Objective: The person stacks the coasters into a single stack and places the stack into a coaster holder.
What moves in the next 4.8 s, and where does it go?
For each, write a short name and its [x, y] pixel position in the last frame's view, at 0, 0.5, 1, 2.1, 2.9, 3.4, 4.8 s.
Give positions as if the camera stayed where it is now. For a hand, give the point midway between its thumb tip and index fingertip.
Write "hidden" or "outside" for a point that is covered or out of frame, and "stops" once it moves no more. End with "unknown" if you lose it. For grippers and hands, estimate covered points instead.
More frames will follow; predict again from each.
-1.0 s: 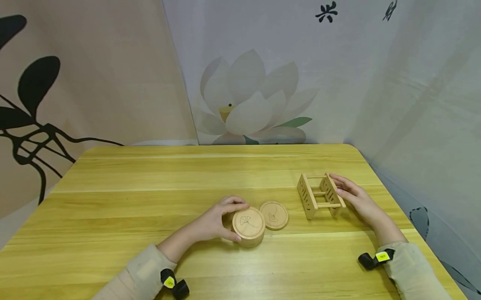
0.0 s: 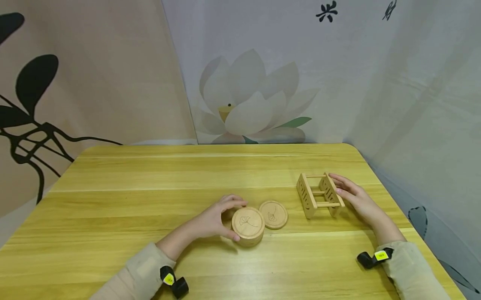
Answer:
left hand: [240, 220] [240, 200] [254, 187] [268, 203] stops

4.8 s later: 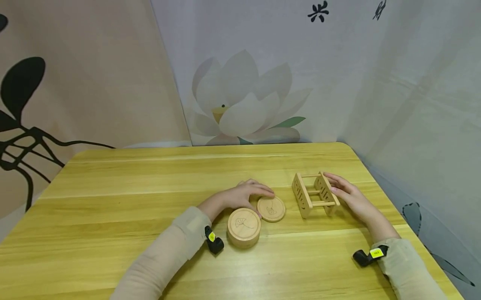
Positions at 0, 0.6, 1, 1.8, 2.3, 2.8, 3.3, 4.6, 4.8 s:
round wooden coaster with lotus engraving: [271, 208] [270, 207] [270, 206] [266, 200] [264, 196] [260, 190] [257, 188] [248, 207] [245, 211]
left hand: [264, 206] [263, 207] [263, 205] [261, 199] [258, 195] [253, 189] [251, 187] [242, 207] [239, 211]

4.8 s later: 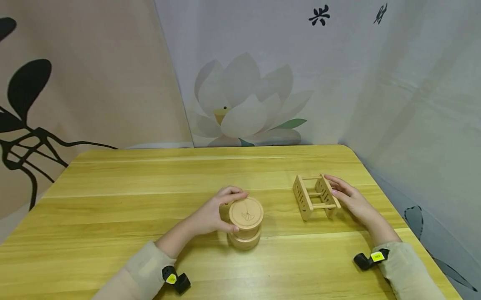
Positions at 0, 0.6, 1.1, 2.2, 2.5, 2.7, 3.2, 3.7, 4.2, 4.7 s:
round wooden coaster with lotus engraving: [246, 212] [245, 219] stops
left hand: [240, 212] [239, 219] [238, 221] [237, 223] [238, 223] [236, 221] [230, 217] [226, 212] [222, 215] [225, 221]
right hand: [324, 183] [323, 182] [324, 183] [323, 183] [324, 183] [325, 182] [327, 180] [327, 176] [310, 186] [286, 205]

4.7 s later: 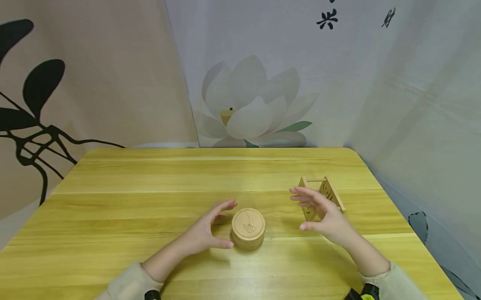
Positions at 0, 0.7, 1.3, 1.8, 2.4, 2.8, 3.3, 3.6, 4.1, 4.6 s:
left hand: [230, 221] [234, 224] [237, 226] stops
right hand: [291, 206] [270, 223] [259, 227] [254, 228] stops

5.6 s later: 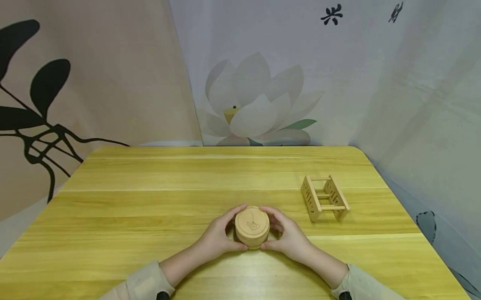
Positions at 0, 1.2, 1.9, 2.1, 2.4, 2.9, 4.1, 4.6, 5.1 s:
stack of round wooden coasters: [253, 227] [254, 226] [255, 226] [254, 226] [255, 226] [256, 227] [258, 223] [260, 222] [263, 218]
left hand: [243, 226] [242, 224] [243, 224] [243, 225] [243, 225] [244, 226] [247, 224] [247, 222] [249, 218]
right hand: [255, 226] [257, 226] [258, 226] [258, 225] [258, 225] [258, 223] [261, 219] [265, 217] [268, 215]

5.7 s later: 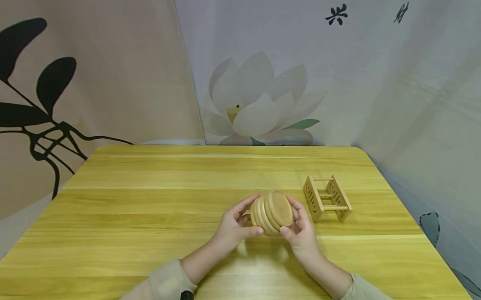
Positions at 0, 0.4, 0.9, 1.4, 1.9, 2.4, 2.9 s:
left hand: [257, 210] [261, 207] [262, 206] [264, 206] [268, 206] stops
right hand: [278, 210] [281, 209] [283, 209] [283, 210] [284, 211] [286, 205] [283, 209]

